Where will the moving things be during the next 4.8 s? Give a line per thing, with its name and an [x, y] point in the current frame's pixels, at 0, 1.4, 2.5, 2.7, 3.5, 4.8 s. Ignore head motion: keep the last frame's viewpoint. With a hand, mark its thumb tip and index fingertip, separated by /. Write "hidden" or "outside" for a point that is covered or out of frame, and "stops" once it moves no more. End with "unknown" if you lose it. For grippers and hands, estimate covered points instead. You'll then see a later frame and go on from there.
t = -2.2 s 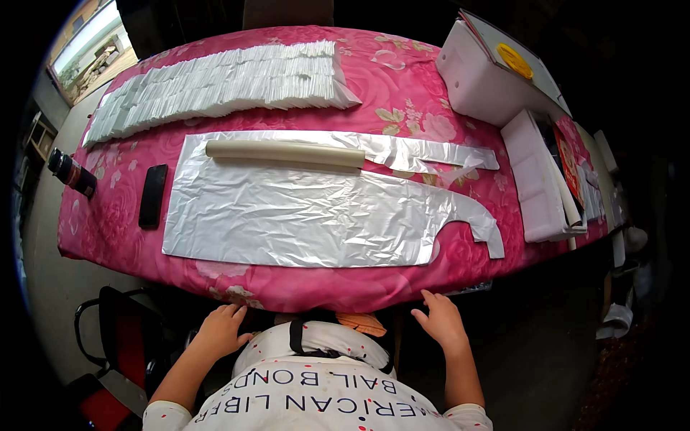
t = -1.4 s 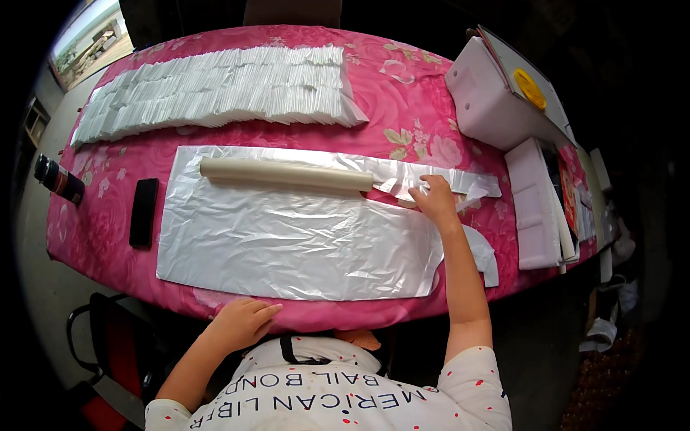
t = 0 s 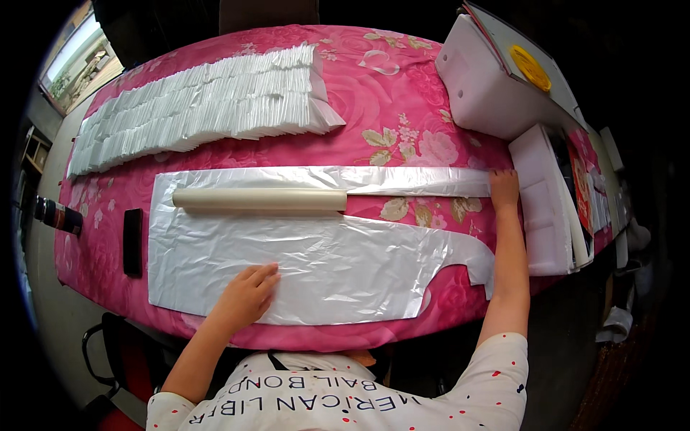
beige plastic tube: [260, 199] [433, 271] [295, 272] [298, 272] [312, 274] [319, 275]
thin white plastic apron: [302, 250] [261, 294] [261, 294] [261, 294] [261, 294] [296, 240]
right hand: [494, 177]/[494, 172] [425, 306]/[449, 281] outside outside unknown

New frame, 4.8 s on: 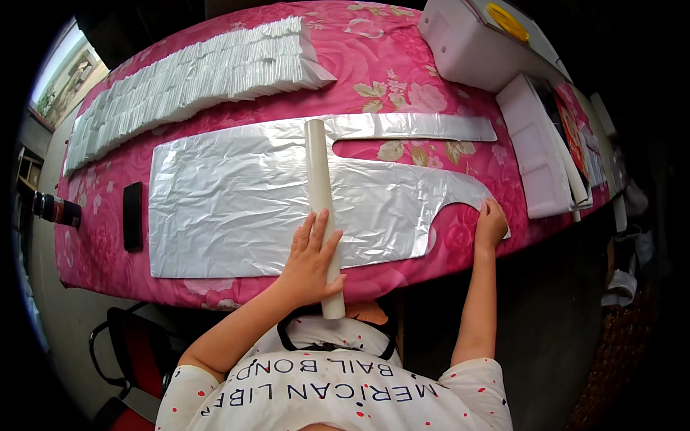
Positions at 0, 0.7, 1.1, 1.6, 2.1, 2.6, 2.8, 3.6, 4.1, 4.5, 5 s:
beige plastic tube: [323, 213] [319, 212] [322, 214] [326, 218] [324, 217] [324, 217] [324, 217] [324, 217] [327, 220] [281, 222] [198, 229]
thin white plastic apron: [296, 196] [283, 203] [262, 207] [252, 202] [261, 196] [258, 197] [259, 198] [246, 194] [237, 200] [235, 201] [192, 215]
left hand: [341, 276]/[339, 232] [279, 220]/[283, 222] [183, 231]/[184, 229] [305, 229]/[306, 197] [314, 231]/[312, 195] [314, 232]/[312, 196] [314, 232]/[313, 197] [321, 231]/[319, 196] [322, 230]/[317, 194] [214, 227]/[205, 196] [159, 296]/[156, 276]
right hand: [486, 204]/[490, 199] [308, 277]/[308, 255] [326, 300]/[350, 287] [328, 303]/[348, 296] [330, 174]/[329, 195] [419, 103]/[412, 99] [491, 116]/[483, 104] [160, 226]/[161, 214] [343, 242]/[331, 213] [262, 271]/[244, 234] [209, 237]/[194, 215]

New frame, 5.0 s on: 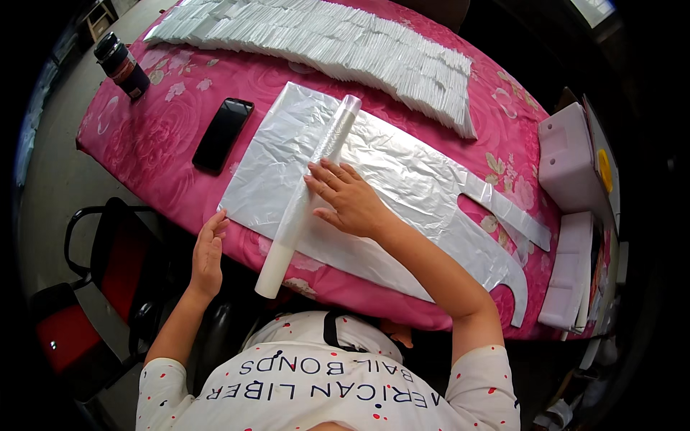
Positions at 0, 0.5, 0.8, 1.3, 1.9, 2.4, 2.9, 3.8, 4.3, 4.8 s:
beige plastic tube: [306, 194] [276, 176] [307, 193] [387, 210] [362, 251] [351, 268] [340, 308] [415, 252] [416, 264] [463, 254]
thin white plastic apron: [310, 178] [283, 165] [319, 172] [404, 191] [384, 240] [375, 255] [459, 257] [423, 226] [417, 229] [412, 242]
left hand: [218, 237]/[221, 211] [258, 256]/[240, 217] [254, 274]/[299, 265] [350, 288]/[347, 264] [317, 304]/[334, 303] [308, 309]/[329, 317] [293, 336]/[302, 330] [372, 299]/[396, 268] [376, 328]/[397, 291] [369, 316]/[399, 288]
right hand: [313, 208]/[307, 177] [260, 165]/[288, 126] [313, 151]/[313, 136] [385, 192]/[396, 180] [443, 200]/[445, 194] [426, 212]/[422, 215] [514, 229]/[510, 230] [463, 190]/[460, 190] [416, 272]/[421, 250] [462, 269]/[471, 247]

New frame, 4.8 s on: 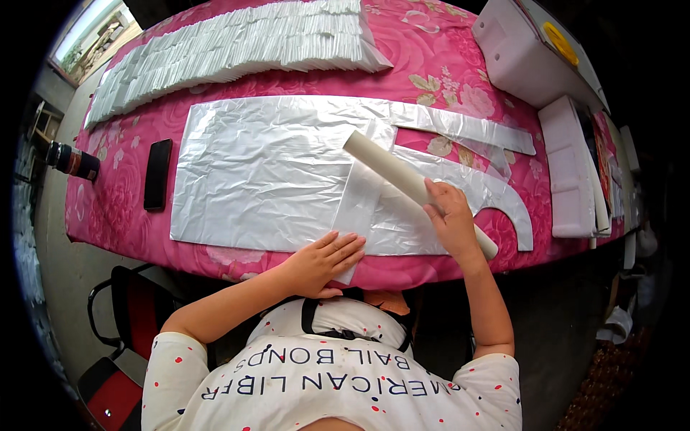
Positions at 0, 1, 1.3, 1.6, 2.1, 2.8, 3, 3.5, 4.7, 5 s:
beige plastic tube: [423, 192] [372, 137] stops
thin white plastic apron: [360, 199] [355, 210] [353, 212] [357, 207] [355, 184] [358, 186] [358, 191] [357, 202] [360, 202] [359, 193]
left hand: [343, 290]/[363, 253] [332, 287]/[355, 270] [336, 275]/[352, 235] [348, 239]/[344, 201] [359, 244]/[353, 202] [341, 217]/[350, 192] [338, 225]/[353, 206] [343, 222]/[345, 197] [372, 232]/[358, 176] [347, 246]/[336, 196]
right hand: [427, 210]/[427, 181] [373, 240]/[350, 223] [368, 245]/[354, 228] [367, 216]/[365, 209] [365, 204]/[369, 204] [376, 203]/[363, 183] [378, 209]/[361, 196] [371, 208]/[368, 208] [370, 210]/[383, 210] [360, 201]/[368, 183]

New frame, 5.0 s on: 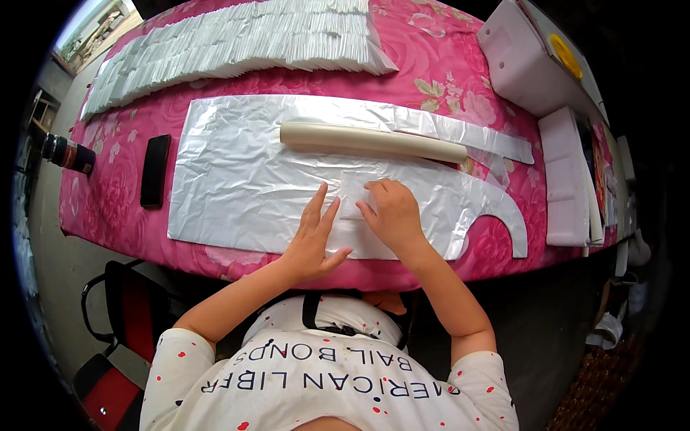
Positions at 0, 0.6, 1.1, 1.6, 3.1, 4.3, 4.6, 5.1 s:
beige plastic tube: [375, 141] [375, 141] [375, 141] [375, 141] [364, 203] stops
thin white plastic apron: [359, 196] [264, 278] [350, 191] [436, 83] stops
thin white plastic apron: [318, 178] [318, 178] [318, 178] [318, 178] [353, 186] [337, 192] [341, 187] [304, 188]
left hand: [347, 249]/[337, 199] [277, 292]/[280, 288] [304, 281]/[305, 254] [306, 275]/[309, 249] [372, 247]/[377, 198] [344, 229]/[344, 224] [339, 226]/[342, 220] [237, 196]/[244, 192]
right hand: [360, 204]/[369, 186] [260, 297]/[249, 273] [376, 189]/[377, 186] [422, 117]/[431, 103] [504, 221]/[508, 223] [423, 229]/[431, 207] [531, 228]/[541, 217] [360, 289]/[376, 284]

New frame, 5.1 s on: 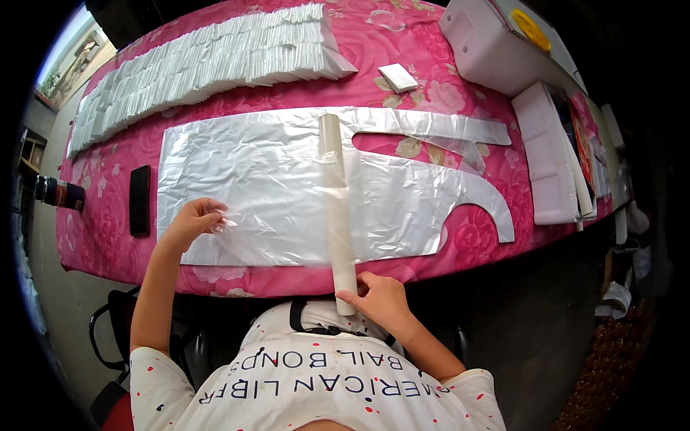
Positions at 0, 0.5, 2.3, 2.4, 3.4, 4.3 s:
beige plastic tube: [337, 210] [342, 211] [341, 213] [341, 213] [341, 213] [251, 206]
thin white plastic apron: [280, 199] [263, 193] [271, 186] [268, 186] [243, 187] [231, 193]
left hand: [216, 216]/[222, 212] [298, 214]/[308, 187] [327, 213]/[326, 181] [327, 214]/[326, 182] [316, 204]/[317, 174] [181, 187]/[200, 183]
right hand: [342, 292]/[359, 285] [340, 293]/[355, 290] [513, 73]/[502, 63] [498, 62]/[485, 51] [289, 223]/[283, 193] [225, 289]/[205, 259]

